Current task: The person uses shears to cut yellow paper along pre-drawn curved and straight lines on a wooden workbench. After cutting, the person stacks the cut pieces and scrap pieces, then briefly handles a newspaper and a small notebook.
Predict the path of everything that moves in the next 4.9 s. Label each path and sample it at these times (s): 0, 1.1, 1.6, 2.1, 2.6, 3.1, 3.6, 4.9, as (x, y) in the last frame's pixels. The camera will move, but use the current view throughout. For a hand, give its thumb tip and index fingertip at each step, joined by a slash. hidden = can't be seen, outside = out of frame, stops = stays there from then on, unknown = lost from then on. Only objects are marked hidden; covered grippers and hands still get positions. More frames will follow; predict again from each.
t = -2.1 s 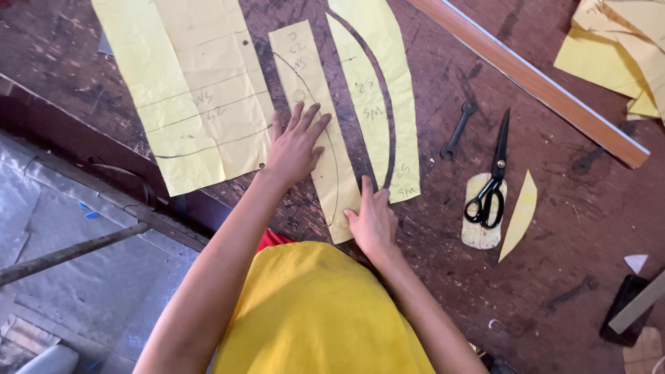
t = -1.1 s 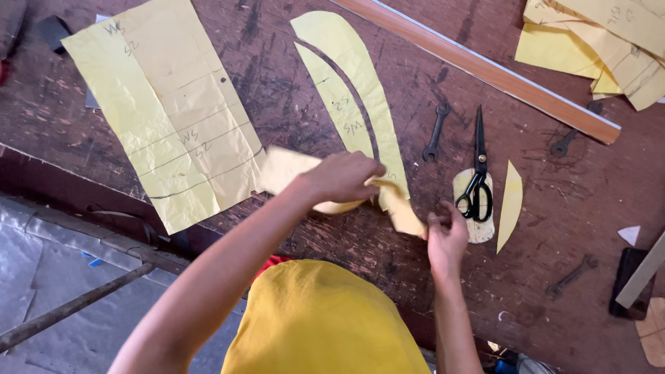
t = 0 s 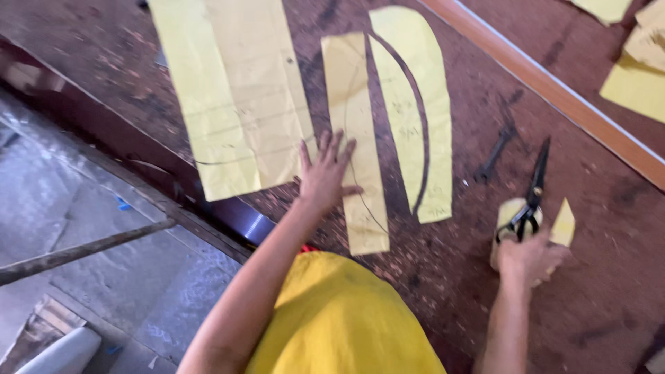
black tailor's shears: (533, 197) (436, 285) (429, 282) (427, 279) (421, 279) (418, 281) (412, 277) (393, 268)
yellow paper strip with drawn arc: (353, 143) (360, 172) (362, 175) (361, 174) (360, 174) (361, 176) stops
left hand: (365, 193)/(354, 139) (363, 237)/(349, 191) (363, 242)/(350, 189) (363, 243)/(350, 189) (362, 245)/(353, 189) (363, 247)/(353, 191) (363, 246)/(353, 191) (367, 249)/(346, 191)
right hand: (511, 236)/(546, 226) (472, 322)/(456, 312) (463, 319)/(453, 306) (459, 320)/(449, 307) (453, 321)/(446, 305) (449, 320)/(442, 305) (438, 318)/(431, 301) (412, 310)/(407, 297)

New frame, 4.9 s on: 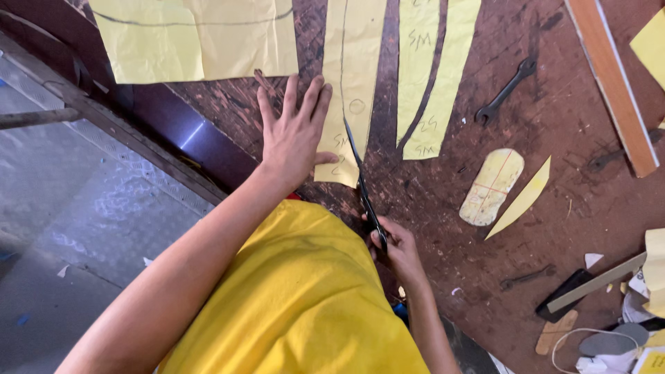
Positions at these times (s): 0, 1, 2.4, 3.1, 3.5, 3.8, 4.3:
black tailor's shears: (363, 187) (358, 181) (350, 155) (350, 139) (350, 136) (356, 174) (442, 194)
yellow paper strip with drawn arc: (351, 71) (358, 72) (360, 57) (373, 31) (368, 19) outside outside
left hand: (335, 162)/(324, 83) (341, 166)/(327, 86) (336, 166)/(329, 89) (333, 163)/(331, 88) (335, 162)/(330, 88) (343, 151)/(334, 86) (417, 45)/outside
right hand: (370, 232)/(365, 217) (360, 222)/(356, 206) (348, 203)/(345, 188) (346, 191)/(341, 176) (343, 184)/(340, 170) (361, 230)/(353, 218) (445, 243)/(422, 230)

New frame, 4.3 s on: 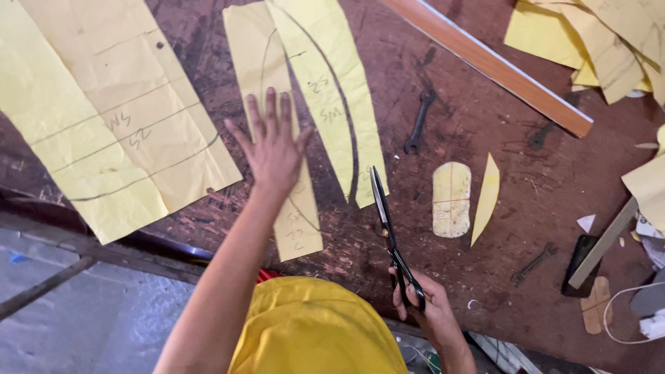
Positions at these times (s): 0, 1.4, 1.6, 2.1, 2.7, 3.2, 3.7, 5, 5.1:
black tailor's shears: (391, 239) (465, 195) (468, 187) (454, 184) stops
yellow paper strip with drawn arc: (273, 133) (340, 126) (340, 126) (340, 126) (340, 126) (340, 126) (340, 126) (260, 141) (274, 152)
long curved yellow paper piece: (353, 78) (353, 78) (353, 78) (377, 129) (378, 160) (371, 149) (440, 192) outside outside
half-moon yellow paper piece marked WS 52: (325, 104) (351, 165) (339, 159) (340, 149) (323, 121) (327, 140) (412, 153) hidden hidden
left hand: (311, 131)/(281, 97) (367, 199)/(364, 142) (352, 168)/(349, 147) (350, 143)/(353, 115) (326, 102)/(312, 55) (338, 130)/(332, 91) (445, 159)/(447, 109) (301, 174)/(297, 140) (296, 194)/(305, 167)
right hand: (407, 286)/(390, 275) (451, 229)/(474, 216) (453, 221)/(474, 209) (381, 164)/(386, 144) (382, 163)/(386, 152) (374, 186)/(373, 164) (456, 156)/(468, 130) (467, 180)/(499, 162) (458, 196)/(492, 174)

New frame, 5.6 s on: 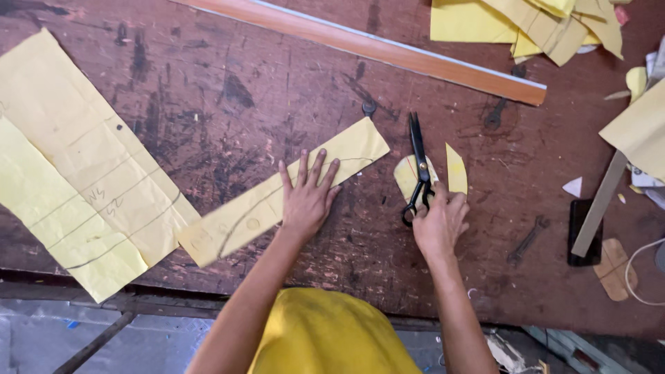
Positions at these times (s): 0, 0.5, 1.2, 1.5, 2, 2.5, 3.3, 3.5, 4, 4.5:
black tailor's shears: (423, 171) (427, 174) (432, 203) (451, 271) (440, 277) (393, 287) (384, 276) (386, 273) (393, 271) (393, 266)
yellow paper strip with drawn arc: (286, 194) (284, 192) (276, 171) (276, 171) (276, 171) (275, 167) (275, 173) (276, 174) (277, 178) (287, 179)
left hand: (338, 188)/(335, 160) (313, 212)/(308, 184) (325, 223)/(350, 207) (394, 274)/(402, 263) (381, 175)/(384, 170) (364, 219)/(366, 205) (363, 220)/(362, 204) (362, 221)/(361, 205) (351, 219)/(351, 204) (335, 217)/(326, 202)
right hand: (421, 210)/(438, 184) (416, 214)/(435, 199) (431, 240)/(424, 236) (442, 308)/(432, 296) (442, 328)/(429, 312) (408, 339)/(397, 320) (394, 322)/(387, 307) (398, 320)/(391, 303) (409, 316)/(400, 299) (413, 311)/(404, 294)

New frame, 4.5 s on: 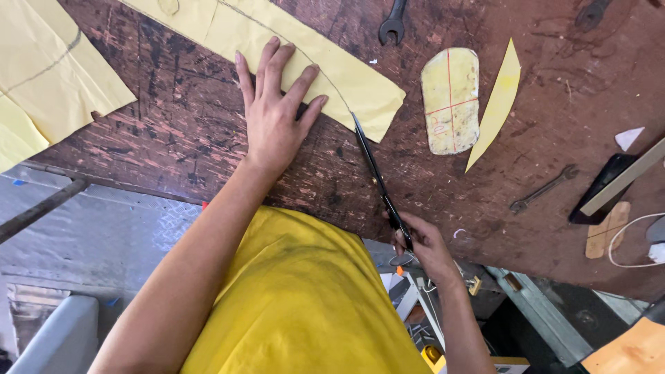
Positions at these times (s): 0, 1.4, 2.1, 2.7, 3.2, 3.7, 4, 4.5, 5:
black tailor's shears: (379, 183) (384, 157) (386, 150) (385, 139) (382, 122) (378, 111) (374, 106) (373, 100) (369, 94)
left hand: (323, 100)/(314, 71) (313, 106)/(292, 73) (315, 111)/(264, 66) (315, 115)/(263, 69) (312, 115)/(260, 69) (313, 117)/(261, 70) (310, 118)/(259, 71) (306, 119)/(257, 72) (304, 120)/(262, 76)
right hand: (394, 235)/(387, 216) (395, 211)/(387, 193) (393, 200)/(385, 183) (393, 189)/(385, 173) (391, 176)/(382, 160) (386, 166)/(378, 151) (382, 160)/(373, 145) (385, 148)/(378, 131) (380, 142)/(371, 126)

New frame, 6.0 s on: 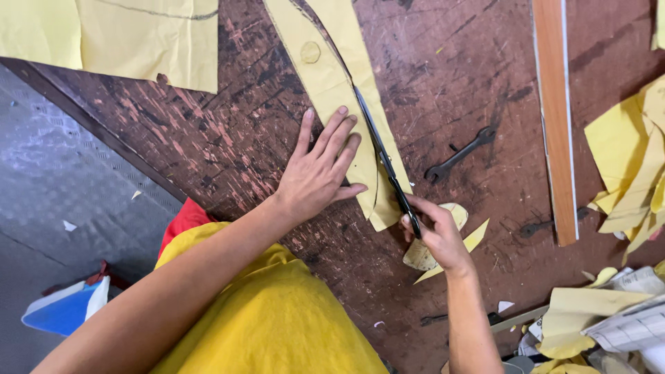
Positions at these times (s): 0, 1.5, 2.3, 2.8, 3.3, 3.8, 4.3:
black tailor's shears: (387, 163) (351, 230) stops
yellow paper strip with drawn arc: (338, 96) (432, 125) (429, 120) (435, 100) (426, 84) (416, 115) (413, 122)
small yellow crescent paper scrap: (471, 242) (471, 242) (643, 195) hidden hidden hidden hidden
leaf-shaped yellow paper piece with circle mark: hidden (346, 130) (346, 130) (346, 130) (348, 122) (387, 123) (356, 138)
left hand: (368, 189)/(353, 132) (440, 156)/(440, 92) (443, 130)/(445, 87) (449, 123)/(446, 44) (360, 121)/(362, 53) (394, 124)/(417, 81) (385, 126)/(403, 90)
right hand: (403, 219)/(399, 197) (459, 278)/(477, 277) (648, 198)/(652, 197) (507, 169)/(534, 160) (439, 191)/(460, 177) (413, 205)/(428, 195) (411, 209)/(415, 202)

